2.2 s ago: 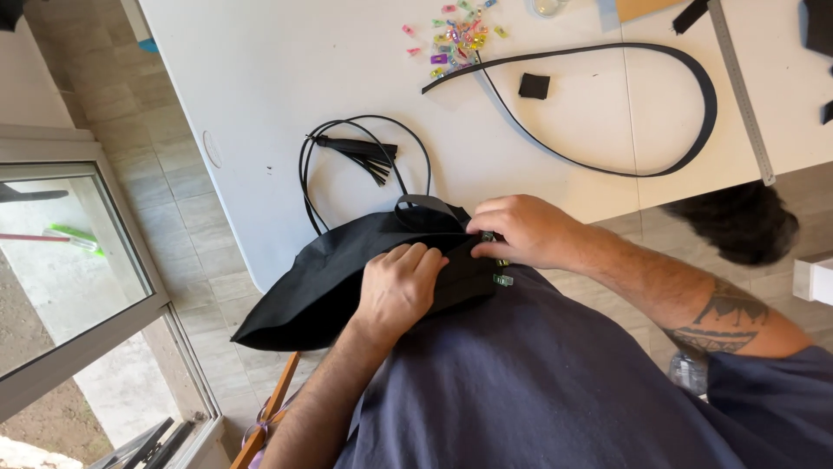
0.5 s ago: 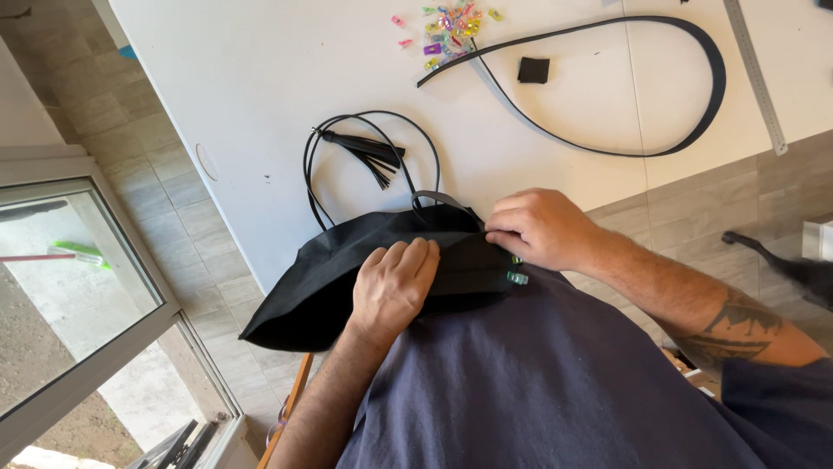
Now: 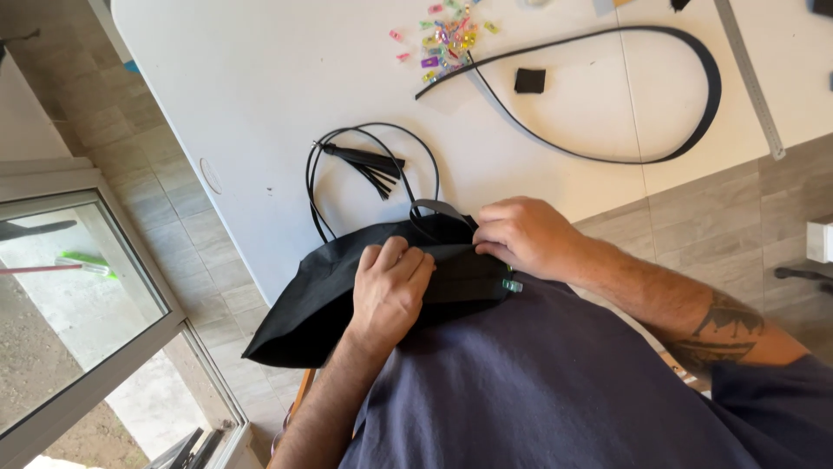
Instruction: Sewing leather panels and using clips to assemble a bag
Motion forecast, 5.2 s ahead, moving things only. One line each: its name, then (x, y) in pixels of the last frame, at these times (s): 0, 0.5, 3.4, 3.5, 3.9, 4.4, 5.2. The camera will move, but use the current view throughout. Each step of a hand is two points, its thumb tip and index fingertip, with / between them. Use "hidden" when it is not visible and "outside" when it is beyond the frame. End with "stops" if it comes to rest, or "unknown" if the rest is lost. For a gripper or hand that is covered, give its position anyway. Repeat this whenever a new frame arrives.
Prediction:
black leather bag: (371, 287) (380, 270) hidden (391, 96) (419, 118) stops
brown leather backpack: hidden hidden outside hidden outside (719, 148) outside
left hand: (434, 257)/(427, 260) (431, 237)/(427, 245) unknown
right hand: (475, 245)/(482, 243) (501, 32)/(503, 16) outside unknown

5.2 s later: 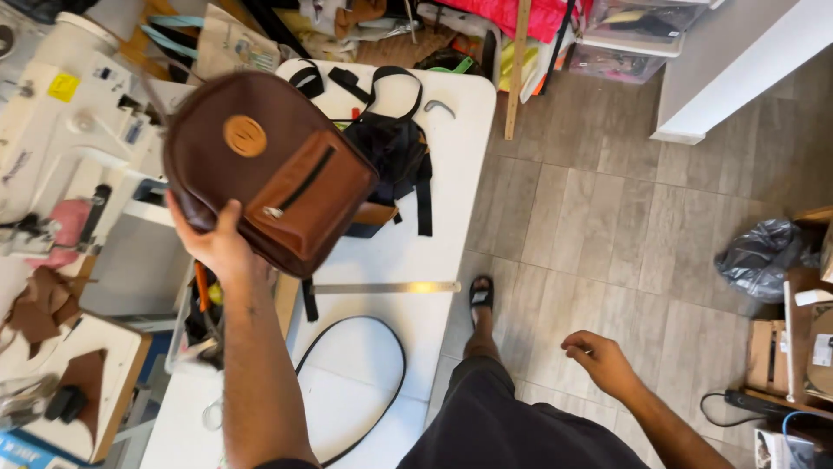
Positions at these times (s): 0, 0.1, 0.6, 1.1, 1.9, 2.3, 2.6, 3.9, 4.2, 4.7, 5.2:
brown leather backpack: (271, 169) (253, 119) (328, 138) (351, 180) (351, 180) (351, 180) (351, 180) (351, 180) (351, 180) hidden hidden
left hand: (239, 206)/(169, 190) (223, 158)/(158, 152) (297, 151)/(274, 151) (371, 263)/(372, 283) outside outside outside outside outside outside outside
right hand: (569, 348)/(563, 347) (588, 319)/(583, 319) (666, 237)/(656, 242) (581, 227)/(579, 228) (443, 436)/(441, 437) outside outside outside outside outside outside

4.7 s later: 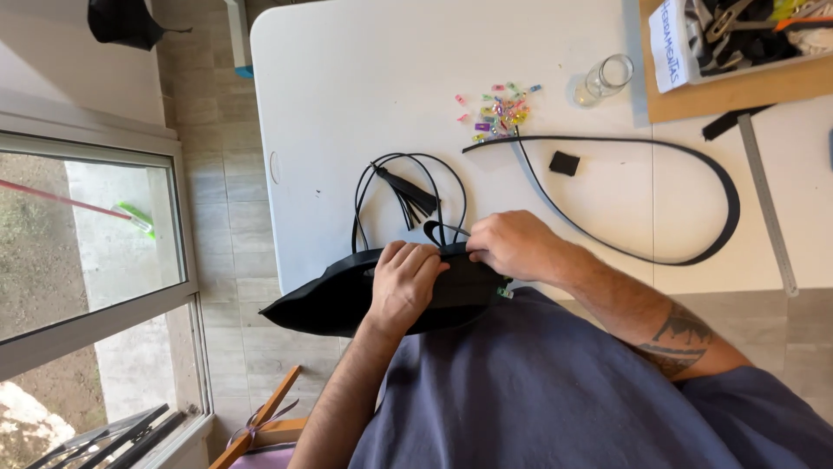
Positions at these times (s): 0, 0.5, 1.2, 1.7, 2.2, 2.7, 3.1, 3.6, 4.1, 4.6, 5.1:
black leather bag: (384, 292) (373, 287) (382, 283) (384, 279) (384, 277) (392, 257) (387, 251) (379, 262) (375, 277) (394, 275) (389, 282)
blue sewing clip: (535, 89) (535, 89) (535, 89) (535, 89) (535, 89) (535, 89) (543, 92) (481, 209) hidden hidden hidden
left hand: (449, 260)/(437, 266) (439, 257)/(441, 255) (450, 268)/(454, 261) (454, 250)/(447, 256) (445, 255)/(453, 261) (438, 243)/(452, 251) (436, 226)/(446, 238) (436, 228)/(444, 240) (434, 240)/(441, 251) (416, 272)/(407, 237) (387, 276)/(366, 271)
right hand: (472, 254)/(478, 257) (462, 263)/(470, 259) (463, 264)/(472, 264) (470, 260)/(477, 258) (464, 260)/(479, 259) (548, 107)/(532, 81) (543, 93)/(547, 90) (479, 210)/(478, 207) (458, 244)/(453, 238) (450, 256)/(455, 255) (453, 255)/(461, 255)

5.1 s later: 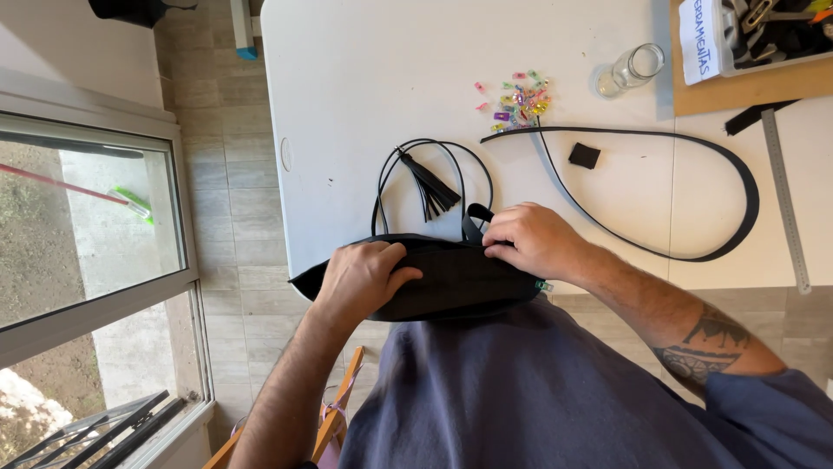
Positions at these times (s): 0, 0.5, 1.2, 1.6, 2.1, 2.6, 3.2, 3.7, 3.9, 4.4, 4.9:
black leather bag: (419, 278) (414, 277) (404, 277) (407, 275) (418, 266) (421, 242) (414, 264) (415, 262) (410, 254) (376, 205) (436, 168)
yellow sewing clip: hidden hidden hidden hidden (524, 234) (521, 207) (520, 211) (518, 213) (494, 175) (373, 55) (336, 85)
blue sewing clip: hidden hidden hidden hidden (503, 218) (502, 179) (497, 197) (493, 211) (480, 182) (367, 90) (356, 125)
orange sewing clip: hidden hidden hidden hidden hidden (554, 94) (476, 231) (471, 225) (442, 201) (348, 133) (380, 149)
left hand: (417, 271)/(395, 265) (393, 255)/(382, 235) (450, 251)/(438, 247) (450, 244)/(442, 253) (445, 242)/(449, 254) (443, 223)/(448, 234) (450, 226)/(448, 234) (462, 237)/(442, 239) (434, 210)/(416, 216) (356, 154)/(347, 167) (396, 159)/(400, 174)
right hand: (484, 250)/(492, 250) (488, 251)/(492, 247) (472, 252)/(480, 247) (474, 247)/(487, 249) (507, 181)/(499, 184) (555, 93)/(559, 94) (473, 229)/(474, 222) (513, 321)/(518, 316) (492, 301)/(493, 298) (444, 243)/(454, 246) (456, 158)/(467, 146)

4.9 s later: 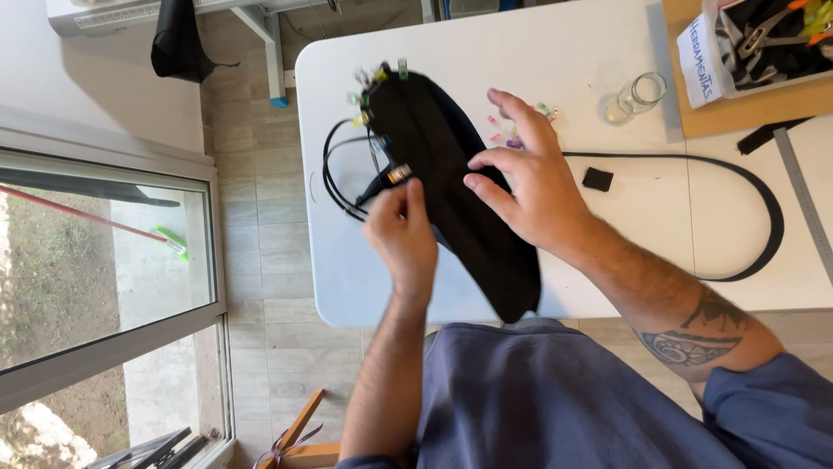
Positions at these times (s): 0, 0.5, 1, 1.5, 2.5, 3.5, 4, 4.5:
black leather bag: (449, 189) (486, 260) (476, 266) (477, 259) (493, 259) (493, 258) (522, 259) (516, 281)
yellow sewing clip: (361, 120) (399, 246) (418, 276) (415, 275) (423, 281) hidden hidden hidden
blue sewing clip: (379, 143) (431, 266) (437, 287) (435, 284) (445, 286) hidden hidden hidden
orange sewing clip: (398, 173) (458, 278) (463, 294) (460, 290) (470, 288) (464, 296) hidden hidden
left hand: (413, 182)/(417, 196) (473, 286)/(474, 309) (428, 239)/(434, 223) (426, 233)/(435, 218) (427, 239)/(425, 235) (430, 239)/(425, 239) unknown
right hand: (466, 176)/(476, 166) (459, 226)/(468, 227) (463, 252)/(472, 251) (452, 242)/(461, 241) (452, 242)/(458, 245) (451, 241)/(460, 247) (493, 268)/(509, 274) (493, 270)/(509, 279)

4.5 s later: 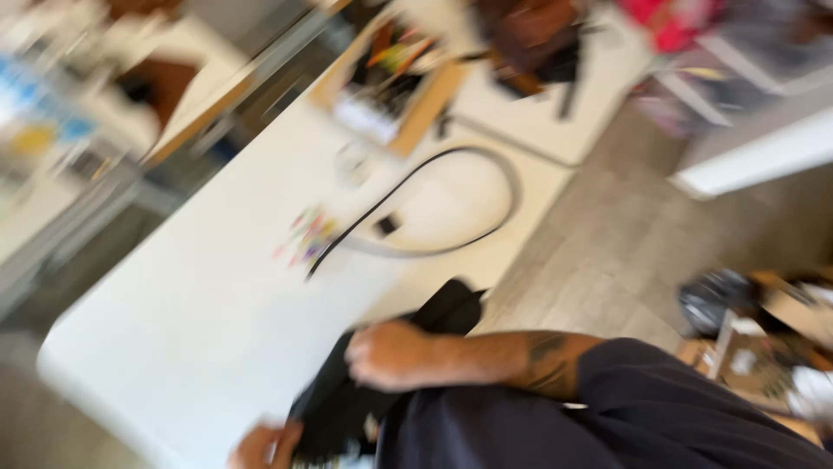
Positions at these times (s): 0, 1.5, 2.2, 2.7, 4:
black leather bag: (377, 371) (364, 387) (357, 380) (358, 374) (359, 368)
orange sewing clip: hidden (362, 435) (356, 423) stops
right hand: (353, 383)/(371, 375) (312, 413)/(325, 408) (310, 397)/(320, 393) (347, 362)/(351, 358) (359, 341)/(362, 330)

